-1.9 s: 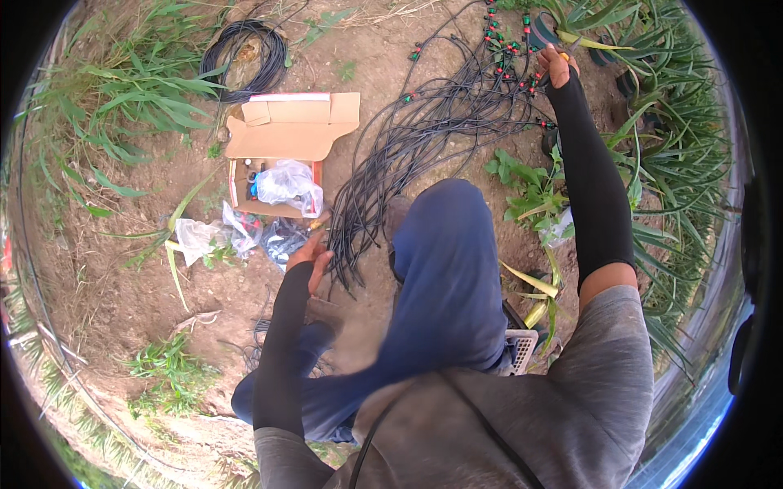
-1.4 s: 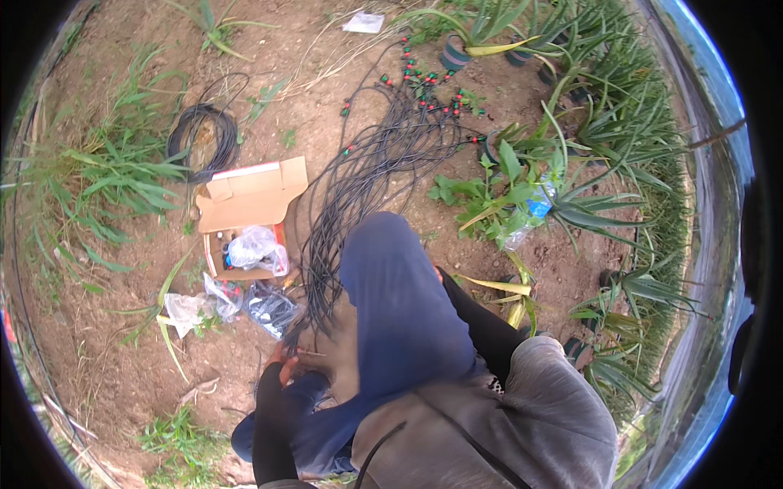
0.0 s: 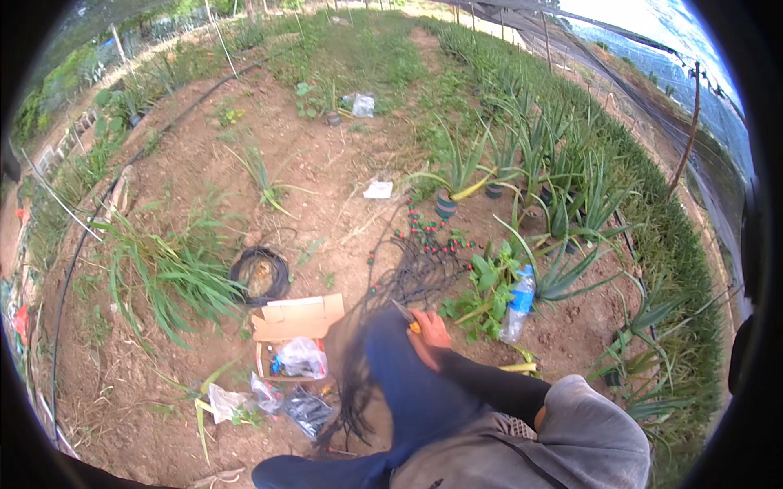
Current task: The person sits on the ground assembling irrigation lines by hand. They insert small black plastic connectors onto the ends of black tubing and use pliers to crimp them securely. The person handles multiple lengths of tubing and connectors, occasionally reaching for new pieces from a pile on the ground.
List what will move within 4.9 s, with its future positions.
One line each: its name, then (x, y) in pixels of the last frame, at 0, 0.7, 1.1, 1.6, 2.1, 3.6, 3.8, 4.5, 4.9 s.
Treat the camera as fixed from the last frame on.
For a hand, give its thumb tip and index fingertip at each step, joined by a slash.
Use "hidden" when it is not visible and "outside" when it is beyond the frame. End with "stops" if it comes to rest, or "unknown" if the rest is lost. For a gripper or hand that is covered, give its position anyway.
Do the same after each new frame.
yellow-handled pliers: (410, 322) (404, 332) (414, 329) (413, 326) (425, 318) hidden hidden hidden hidden
right hand: (411, 334)/(412, 312) (407, 335)/(408, 317) (412, 335)/(413, 313) (414, 334)/(416, 313) (420, 327)/(425, 304) (388, 309)/(386, 303) (380, 306)/(380, 298) (390, 280)/(389, 277) (381, 290)/(381, 285)

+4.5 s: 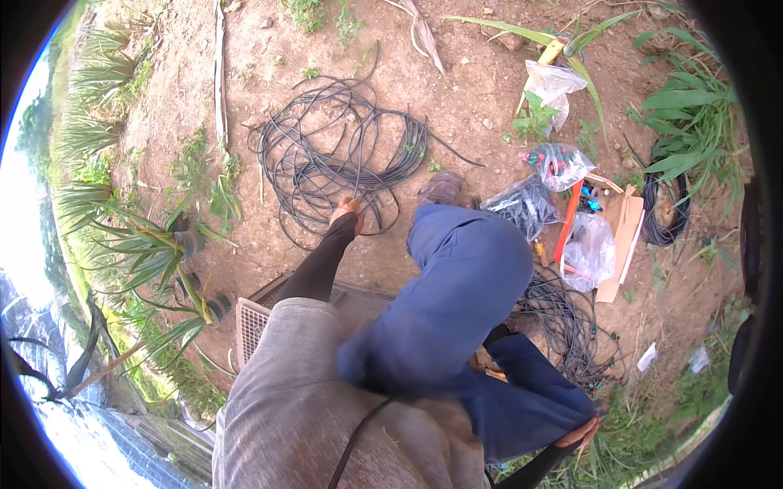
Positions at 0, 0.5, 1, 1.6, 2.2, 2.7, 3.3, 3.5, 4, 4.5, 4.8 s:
long black tubing: (343, 165) (338, 161) (463, 159) (606, 464) (562, 384) (600, 243) (584, 192) (571, 186) (600, 198) (626, 335) (600, 417)
small black connector: hidden hidden hidden hidden hidden hidden hidden hidden hidden (569, 347) (548, 403)
left hand: (363, 215)/(358, 201) (371, 210)/(368, 204) (425, 135)/(441, 117) (564, 322)/(580, 298) (514, 236)/(523, 194) (590, 274)/(587, 266) (590, 269)/(593, 268) (586, 271)/(588, 269) (590, 273)/(590, 270) (584, 323)/(574, 327) (544, 388)/(535, 385)
right hand: (596, 419)/(599, 410) (597, 416)/(600, 409) (589, 418)/(595, 411) (598, 359)/(599, 324) (553, 336)/(538, 324) (533, 274)/(525, 261) (551, 246)/(552, 238) (551, 243)/(553, 239) (563, 257)/(565, 256) (567, 355)/(570, 349) (548, 410)/(550, 407)

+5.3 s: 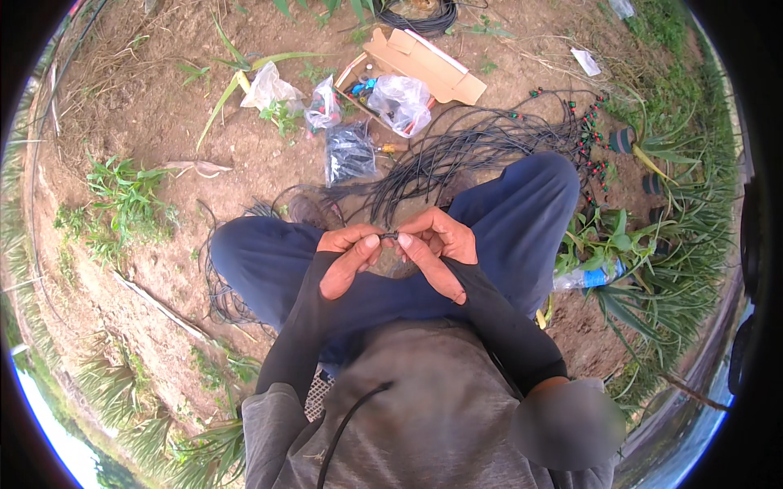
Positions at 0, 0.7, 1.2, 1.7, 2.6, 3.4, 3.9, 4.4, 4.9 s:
yellow-handled pliers: hidden hidden hidden hidden (494, 237) (590, 184) (426, 225) (414, 253) (412, 258)
long black tubing: (377, 236) (379, 250) (390, 270) (354, 214) (360, 214) (359, 187) (344, 208) (362, 221) (369, 232)
small black connector: (393, 236) (391, 250) (399, 269) (360, 222) (366, 221) (371, 186) (359, 212) (371, 218) (377, 229)
left hand: (374, 237)/(385, 244) (378, 254)/(384, 248) (377, 274)/(388, 261) (356, 227)/(358, 221) (361, 217)/(363, 220) (355, 192)/(364, 194) (343, 213)/(356, 210) (360, 225)/(370, 226) (366, 239)/(375, 239)
right hand: (404, 240)/(403, 237) (407, 255)/(411, 251) (409, 266)/(407, 268) (540, 225)/(528, 215) (489, 245)/(496, 249) (588, 212)/(583, 177) (448, 261)/(418, 221) (424, 285)/(416, 261) (423, 283)/(419, 268)

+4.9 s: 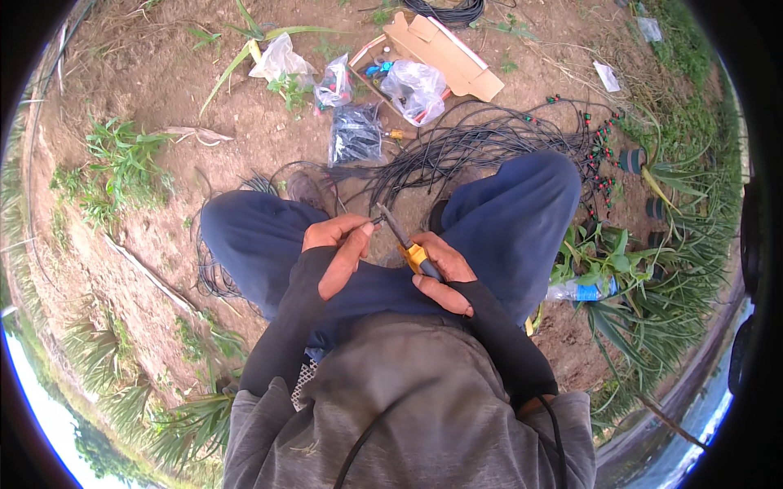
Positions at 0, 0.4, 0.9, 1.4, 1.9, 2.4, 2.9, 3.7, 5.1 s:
yellow-handled pliers: (412, 253) (418, 254) (429, 291) (430, 301) (430, 298) (443, 287) stops
long black tubing: (371, 221) (377, 229) (391, 268) (396, 274) (400, 269) (408, 255) (407, 261) (405, 263) (411, 262)
small black connector: (379, 219) (386, 225) (402, 263) (408, 271) (410, 269) (425, 250) (419, 260) (416, 262) (423, 259)
left hand: (367, 228)/(376, 229) (375, 235)/(378, 238) (387, 270)/(399, 279) (392, 280)/(387, 286) (388, 277)/(389, 268) (397, 263)/(398, 252) (404, 261)/(404, 281) (402, 261)/(400, 285) (406, 267)/(409, 277)
right hand: (420, 280)/(418, 264) (421, 281)/(418, 257) (426, 312)/(418, 269) (427, 320)/(419, 290) (433, 318)/(421, 291) (438, 318)/(426, 287) (437, 319)/(424, 291) (436, 316)/(427, 287) (437, 314)/(428, 285)

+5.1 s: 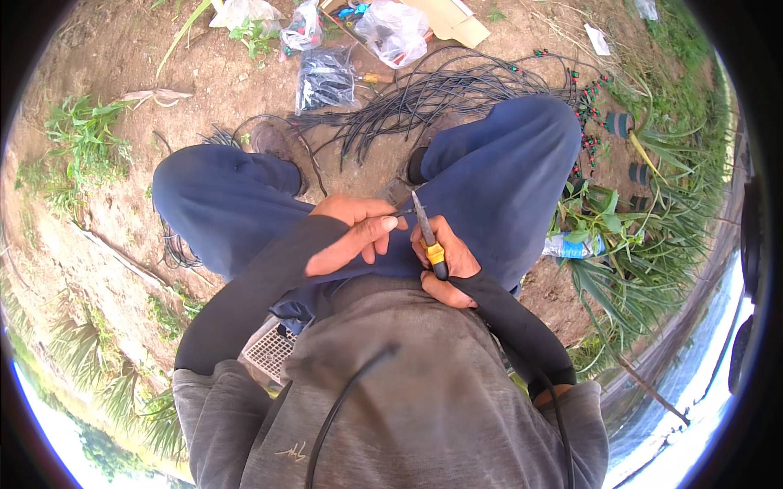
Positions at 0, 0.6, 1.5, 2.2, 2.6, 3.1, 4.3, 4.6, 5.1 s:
yellow-handled pliers: (433, 249) (428, 266) (427, 233) (466, 208) (614, 200) (587, 216) (381, 162) (368, 150) (368, 150)
long black tubing: (398, 215) (392, 240) (394, 185) (420, 213) (442, 151) (376, 129) (241, 30) (235, 13) outside
small black connector: (410, 210) (403, 237) (404, 182) (431, 213) hidden hidden (318, 86) (281, 40) (268, 16)
left hand: (393, 221)/(395, 232) (393, 249)/(384, 259) (389, 195)/(378, 196) (425, 216)/(422, 235) (272, 146)/(277, 136) (131, 126)/(137, 115) outside outside outside
right hand: (427, 274)/(416, 241) (426, 283)/(414, 254) (424, 267)/(412, 209) (432, 223)/(439, 189) (607, 193)/(617, 178) (601, 207)/(604, 201) (383, 165)/(383, 153) (361, 120)/(363, 111) (354, 124)/(355, 117)

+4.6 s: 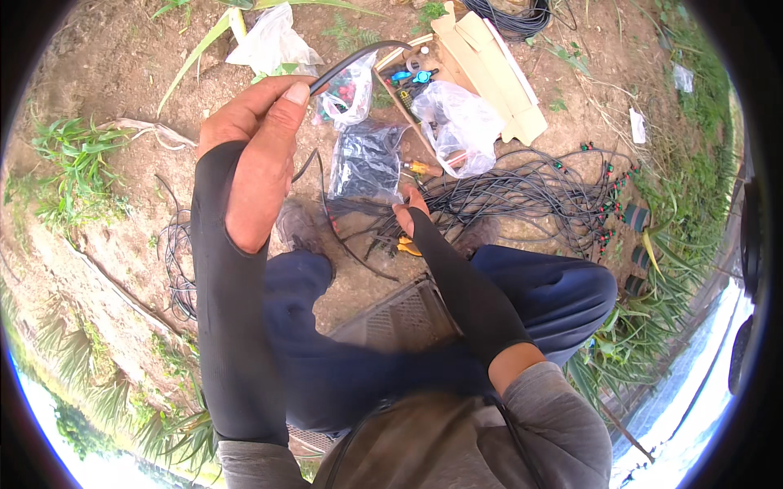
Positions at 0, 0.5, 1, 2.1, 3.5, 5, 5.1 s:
long black tubing: (303, 165) (319, 129) (331, 137) (447, 287) (444, 398) (445, 413) (445, 414)
small black connector: (394, 279) (378, 235) (422, 212) hidden hidden hidden hidden
small black connector: hidden hidden hidden (468, 288) (468, 383) (452, 403) (452, 402)
left hand: (306, 87)/(317, 90) (314, 75)/(325, 81) (314, 86)/(325, 93) (438, 280)/(450, 268) (439, 402)/(442, 389) (444, 414)/(440, 406) (444, 414)/(441, 406)
right hand: (399, 204)/(403, 192) (389, 202)/(391, 191) (385, 193)/(391, 190) (469, 301)/(467, 289) (476, 392)/(465, 379) (456, 406)/(460, 403) (455, 406)/(459, 402)

